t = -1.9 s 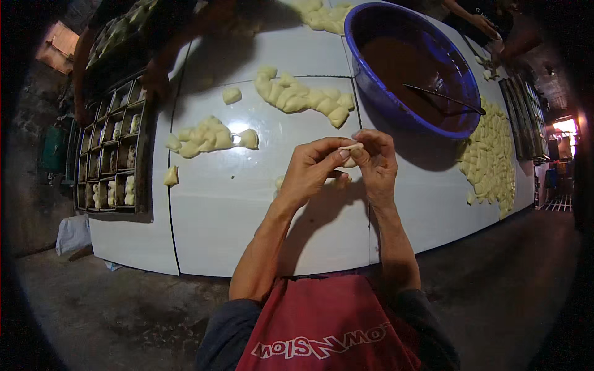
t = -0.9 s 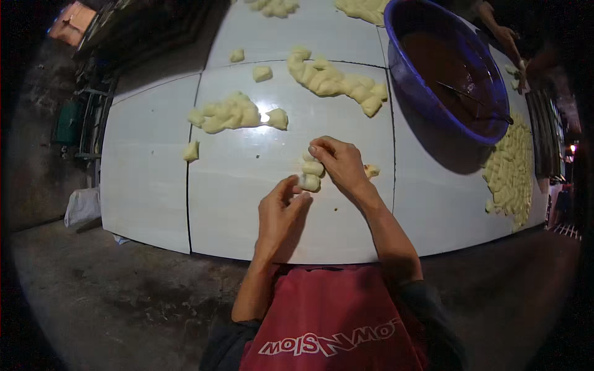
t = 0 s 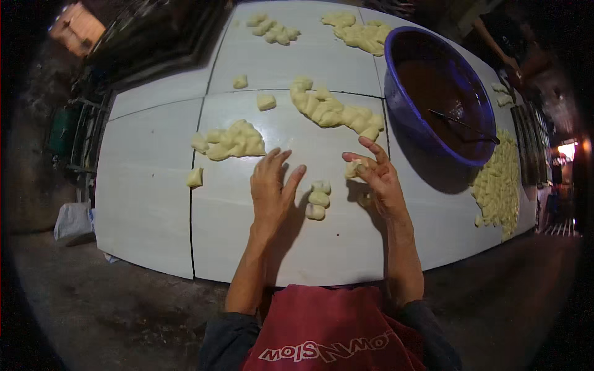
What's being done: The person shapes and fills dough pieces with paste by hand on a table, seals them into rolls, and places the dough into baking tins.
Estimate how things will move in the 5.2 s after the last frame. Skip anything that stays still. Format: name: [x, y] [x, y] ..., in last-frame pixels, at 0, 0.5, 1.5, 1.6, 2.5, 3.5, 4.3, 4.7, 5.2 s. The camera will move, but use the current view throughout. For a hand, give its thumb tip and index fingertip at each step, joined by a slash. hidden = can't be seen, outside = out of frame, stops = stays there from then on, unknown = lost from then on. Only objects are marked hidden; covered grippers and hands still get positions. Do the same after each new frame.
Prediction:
pale dough piece: [355, 169] [398, 188] [444, 136] [448, 133] [386, 170] [366, 204] [355, 212] stops
pale dough piece: [194, 177] [194, 177] [194, 177] [194, 177] [194, 177] [194, 177] [194, 177] [195, 178] [339, 214]
small stained dough scrap: [365, 199] hidden hidden hidden hidden hidden [387, 173] [384, 172] [380, 171]
left hand: [302, 172]/[289, 155] [379, 181]/[370, 158] [400, 184]/[396, 178] [404, 183]/[400, 176] [385, 172]/[381, 164] [364, 200]/[366, 198] [327, 221]/[323, 203] [207, 175]/[201, 174] [326, 204]/[333, 212]
right hand: [357, 169]/[360, 142] [389, 192]/[393, 184] [436, 129]/[437, 132] [442, 122]/[442, 125] [388, 181]/[391, 171] [367, 197]/[372, 193] [384, 177]/[384, 171] [355, 180]/[356, 165] [340, 211]/[335, 201]

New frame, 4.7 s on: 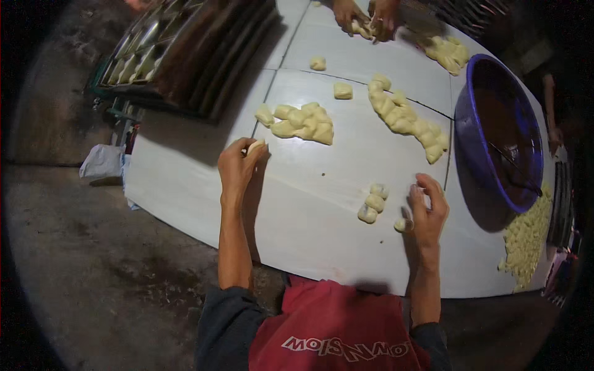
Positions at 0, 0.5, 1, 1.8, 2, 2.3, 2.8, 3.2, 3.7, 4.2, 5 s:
pale dough piece: [255, 147] [394, 222] [463, 232] [506, 175] [490, 190] [457, 190] [440, 197] [446, 196] [423, 203] hidden hidden
left hand: [268, 148]/[261, 145] [382, 208]/[384, 217] [463, 258]/[464, 193] [460, 207]/[459, 198] [474, 189]/[479, 192] [445, 185]/[443, 177] [444, 178]/[439, 175] [437, 194]/[440, 187] [422, 192]/[422, 193] [314, 134]/[315, 123] [313, 122]/[318, 109]
right hand: [413, 193]/[418, 178] [393, 219]/[390, 207] [472, 223]/[468, 218] [513, 159]/[507, 161] [503, 176]/[499, 173] [448, 203]/[461, 180] [440, 196]/[437, 186] [445, 197]/[451, 190] [423, 207]/[427, 199] [377, 164]/[382, 161] [404, 181]/[411, 160]

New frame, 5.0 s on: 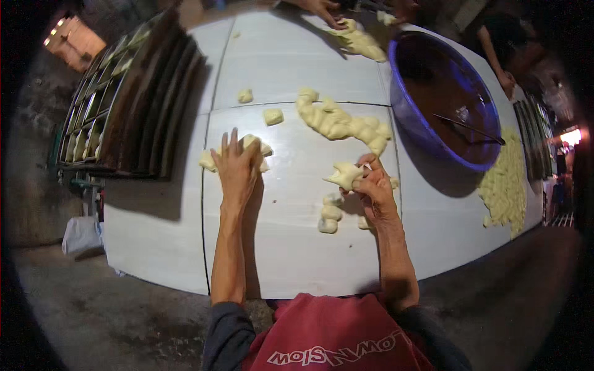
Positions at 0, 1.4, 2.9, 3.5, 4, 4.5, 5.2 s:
pale dough piece: [345, 175] [439, 145] [395, 177] [385, 195] [375, 197] stops
left hand: [257, 154]/[258, 141] [403, 188]/[400, 178] [395, 181]/[393, 171] [384, 189]/[383, 184] [356, 193]/[349, 182] [327, 198]/[315, 181] [257, 158]/[250, 137]
right hand: [353, 186]/[356, 163] [439, 143]/[438, 141] [395, 194]/[396, 181] [390, 188]/[390, 184] [377, 208]/[379, 203] [377, 181]/[377, 176] [307, 135]/[304, 129]

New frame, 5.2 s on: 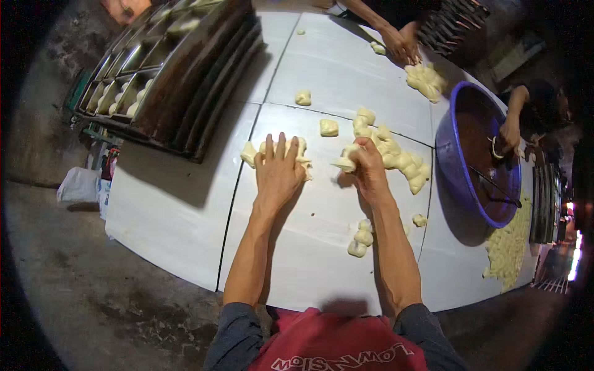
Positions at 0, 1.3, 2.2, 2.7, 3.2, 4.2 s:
pale dough piece: [347, 160] [488, 188] [461, 225] [420, 217] [422, 224] [406, 258]
left hand: [296, 163]/[294, 140] [444, 237]/[441, 208] [450, 226]/[452, 225] [419, 220]/[416, 210] [426, 227]/[421, 218] [390, 229]/[384, 208]
right hand: [356, 155]/[354, 148] [492, 184]/[489, 181] [473, 215]/[469, 210] [421, 227]/[426, 217] [416, 241]/[425, 224] [414, 256]/[410, 253]

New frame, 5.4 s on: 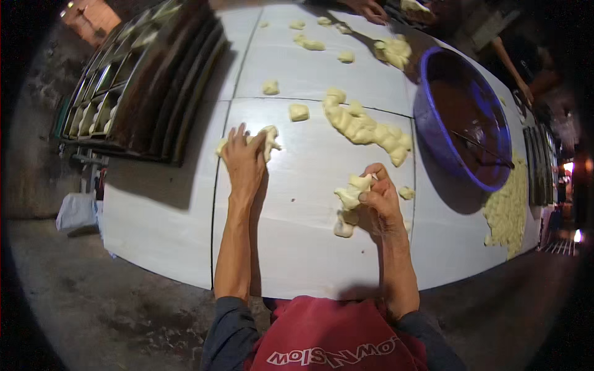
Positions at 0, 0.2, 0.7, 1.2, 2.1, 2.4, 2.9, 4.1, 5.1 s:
pale dough piece: [354, 190] [373, 194] [404, 196] [448, 187] [461, 182] [433, 184] [423, 172] [427, 197] hidden
left hand: [262, 147]/[266, 134] [304, 174]/[300, 161] [399, 201]/[381, 166] [460, 207]/[438, 159] [451, 186]/[452, 185] [417, 175]/[417, 175] [422, 173]/[416, 163] [423, 196]/[425, 189] [284, 173]/[272, 160]
right hand: [360, 198]/[362, 178] [374, 203]/[375, 172] [406, 206]/[408, 196] [464, 177]/[461, 171] [468, 165]/[466, 163] [438, 199]/[439, 177] [426, 179]/[429, 169] [427, 201]/[432, 192] [395, 189]/[393, 181]

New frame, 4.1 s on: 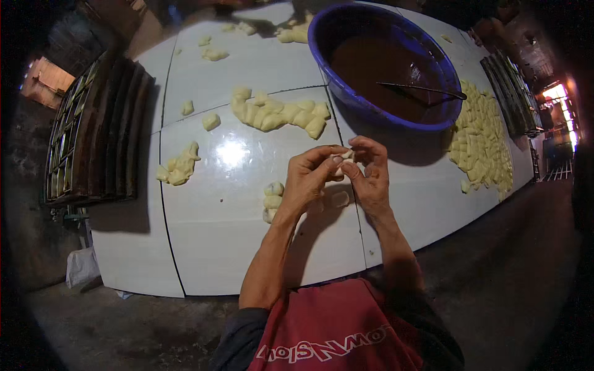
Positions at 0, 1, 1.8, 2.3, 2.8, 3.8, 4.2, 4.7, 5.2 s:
pale dough piece: hidden hidden [263, 142] [329, 161] [386, 120] [374, 138] [335, 149] [343, 157] [341, 167]
left hand: [339, 159]/[343, 151] [205, 180]/[196, 172] [196, 163]/[183, 153] [317, 161]/[318, 154] [378, 162]/[353, 127] [358, 139]/[366, 136] [344, 145]/[341, 136] [344, 158]/[344, 150] [350, 166]/[349, 161]
right hand: [344, 163]/[348, 152] [313, 162]/[312, 154] [263, 146]/[261, 132] [327, 166]/[333, 156] [393, 110]/[390, 107] [385, 128]/[381, 118] [346, 158]/[349, 144] [346, 168]/[347, 155] [352, 164]/[359, 160]

